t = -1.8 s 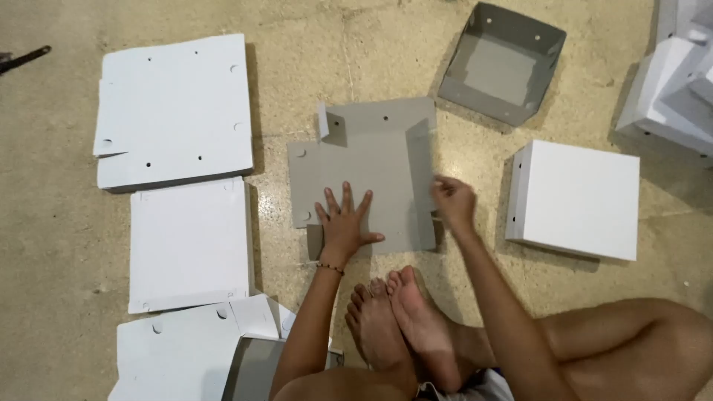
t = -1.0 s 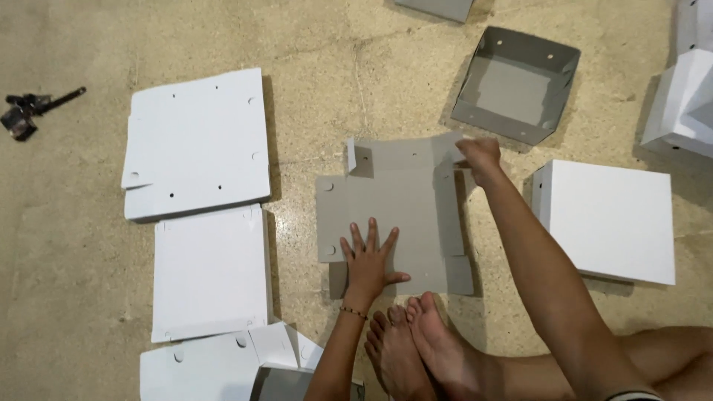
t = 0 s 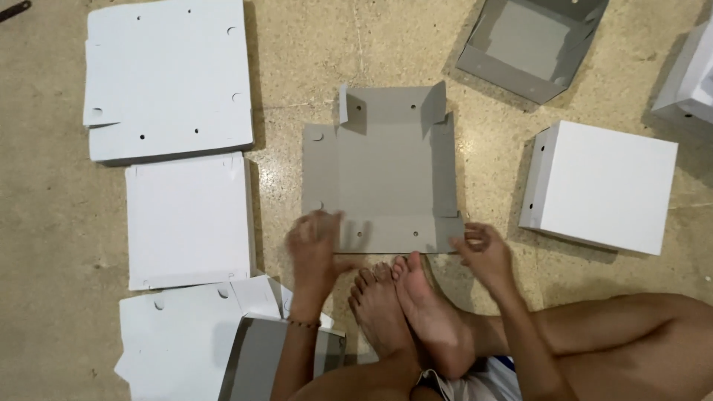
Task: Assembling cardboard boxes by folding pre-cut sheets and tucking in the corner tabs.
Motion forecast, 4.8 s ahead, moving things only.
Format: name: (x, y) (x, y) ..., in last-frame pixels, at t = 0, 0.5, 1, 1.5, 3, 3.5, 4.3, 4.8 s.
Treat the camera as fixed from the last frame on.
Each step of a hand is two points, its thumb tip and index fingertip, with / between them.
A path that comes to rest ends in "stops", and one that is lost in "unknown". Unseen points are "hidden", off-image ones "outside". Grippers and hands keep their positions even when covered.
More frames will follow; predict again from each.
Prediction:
grey and white cardboard box base with round holes: (384, 169) (377, 180) (384, 185) (386, 188) (399, 164) (400, 166) (398, 170) (396, 171)
left hand: (356, 267)/(343, 211) (356, 259)/(338, 226) (347, 250)/(342, 221) (315, 238)/(302, 214) (434, 222)/(436, 200) (444, 219)/(439, 218) (441, 228)/(444, 202) (442, 231)/(447, 205)
right hand: (453, 239)/(469, 229) (420, 262)/(426, 243) (418, 261)/(444, 222) (458, 284)/(437, 239) (465, 221)/(478, 205) (479, 207)/(482, 204) (458, 218)/(458, 200) (452, 219)/(455, 201)

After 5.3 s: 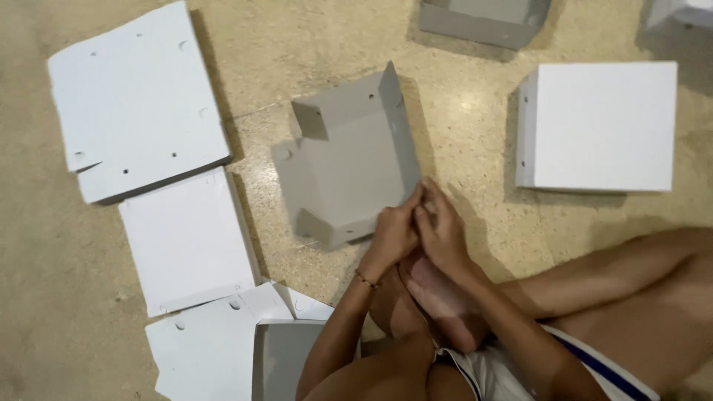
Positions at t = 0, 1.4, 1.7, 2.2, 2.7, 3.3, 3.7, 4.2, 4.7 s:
grey and white cardboard box base with round holes: (351, 164) (328, 177) (318, 191) (317, 193) (317, 194) (317, 198) (314, 198) (311, 206) (305, 212)
left hand: (416, 218)/(422, 182) (364, 193)/(364, 177) (372, 203)/(358, 186) (378, 204)/(367, 191) (379, 206)/(367, 194) (387, 216)/(375, 204) (385, 219)/(375, 206) (382, 222)/(380, 222) (380, 223)/(376, 235)
right hand: (418, 207)/(426, 180) (426, 188)/(427, 181) (404, 200)/(407, 187) (397, 204)/(398, 190) (395, 204)/(396, 192) (398, 207)/(404, 196) (399, 212)/(403, 201) (401, 215)/(405, 204) (400, 218)/(402, 208)

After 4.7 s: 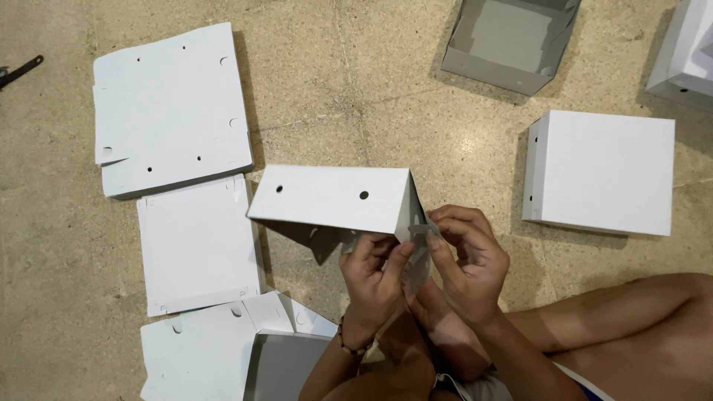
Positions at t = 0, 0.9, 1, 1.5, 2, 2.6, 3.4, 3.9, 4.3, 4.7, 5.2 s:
grey and white cardboard box base with round holes: (341, 219) (347, 227) (344, 225) (331, 178) (324, 190) (347, 183) (352, 174) (354, 174) (355, 174) (356, 174) (346, 185)
left hand: (413, 236)/(408, 247) (418, 252)/(407, 245) (413, 246)/(396, 226) (408, 202)/(413, 179) (340, 275)/(320, 234) (380, 233)/(367, 226) (394, 215)/(381, 215) (397, 218)/(384, 216) (399, 219)/(387, 216) (403, 224)/(388, 221) (407, 220)/(396, 217)
right hand: (430, 234)/(432, 225) (422, 245)/(423, 236) (427, 251)/(424, 224) (434, 209)/(414, 182) (449, 240)/(448, 224) (391, 234)/(397, 230) (403, 232)/(407, 213) (406, 233)/(409, 215) (402, 229)/(409, 217) (400, 232)/(409, 221) (397, 243)/(410, 218)

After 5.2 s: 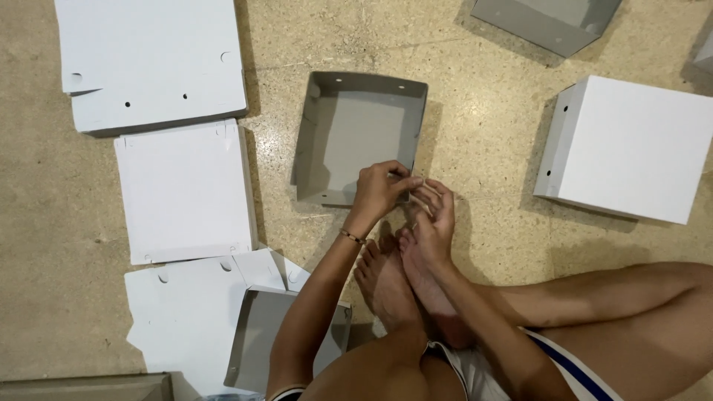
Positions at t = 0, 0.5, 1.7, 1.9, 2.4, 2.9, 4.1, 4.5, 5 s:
grey and white cardboard box base with round holes: (360, 139) (372, 126) (352, 162) (351, 164) (358, 167) (356, 170) (357, 158) (351, 154) (359, 157)
left hand: (424, 183)/(411, 180) (390, 212)/(393, 175) (418, 186)/(402, 142) (417, 188)/(406, 148) (403, 181)/(409, 168) (411, 181)/(414, 172) (441, 189)/(444, 172) (406, 195)/(415, 188) (324, 217)/(303, 190)
right hand: (411, 208)/(427, 182) (461, 149)/(471, 134) (420, 199)/(439, 163) (421, 197)/(439, 171) (435, 181)/(432, 168) (431, 178)/(436, 161) (445, 214)/(456, 180) (486, 203)/(486, 185) (436, 180)/(441, 162)

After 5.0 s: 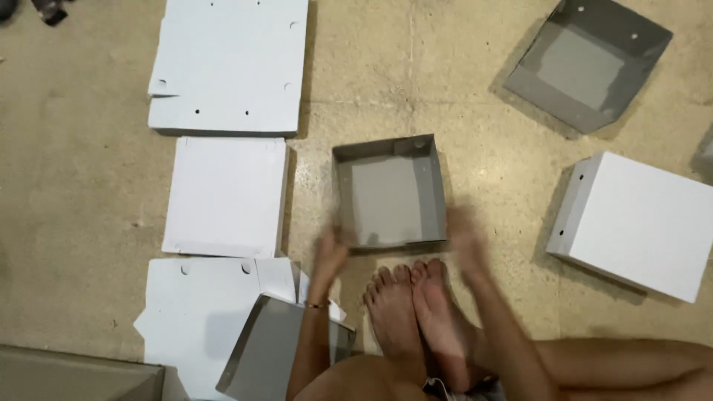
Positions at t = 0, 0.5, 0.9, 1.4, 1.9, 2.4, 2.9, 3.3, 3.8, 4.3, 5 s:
grey and white cardboard box base with round holes: (388, 194) (446, 193) (440, 181) stops
grey and white cardboard lid sheet: (225, 196) (225, 196) (225, 196) (225, 196) (225, 196) (230, 196) (281, 205) (368, 228) (401, 246) (424, 250) outside
left hand: (350, 241)/(334, 214) (394, 218)/(379, 199) (360, 235)/(358, 220) (279, 186)/(243, 171) (276, 191)/(254, 174) (283, 198)/(275, 174) (277, 237)/(282, 199) (240, 247)/(230, 223) (333, 241)/(333, 220) (365, 241)/(368, 220) outside/(637, 347)
right hand: (457, 222)/(463, 209) (513, 247)/(542, 220) (496, 269)/(515, 243) (491, 288)/(506, 261) (489, 282)/(502, 256) (513, 264)/(527, 243) (553, 257)/(601, 240) (547, 284)/(567, 261) (476, 258)/(493, 210) (491, 277)/(505, 230) (591, 334)/(683, 388)

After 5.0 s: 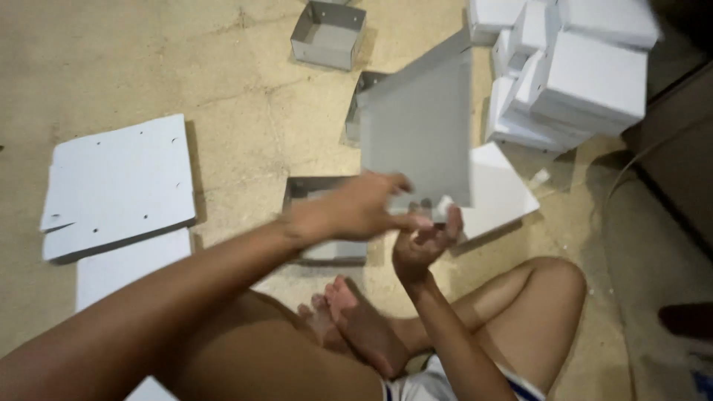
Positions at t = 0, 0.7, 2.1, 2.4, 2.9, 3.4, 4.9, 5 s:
grey and white cardboard lid sheet: (421, 134) (484, 234) (447, 289) (441, 280) (447, 263) (444, 271) (450, 277) (470, 293)
left hand: (420, 225)/(409, 194) (480, 291)/(473, 287) (492, 320)/(494, 308) (492, 317)/(477, 301) (483, 315)/(482, 310) (479, 313)/(472, 301) (466, 273)/(452, 260) (449, 263)/(432, 262)
right hand: (417, 217)/(452, 210) (455, 309)/(472, 285) (502, 308)/(504, 302) (507, 307)/(504, 302) (483, 306)/(486, 301) (486, 305)/(485, 300) (467, 333)/(500, 288) (466, 325)/(511, 276)

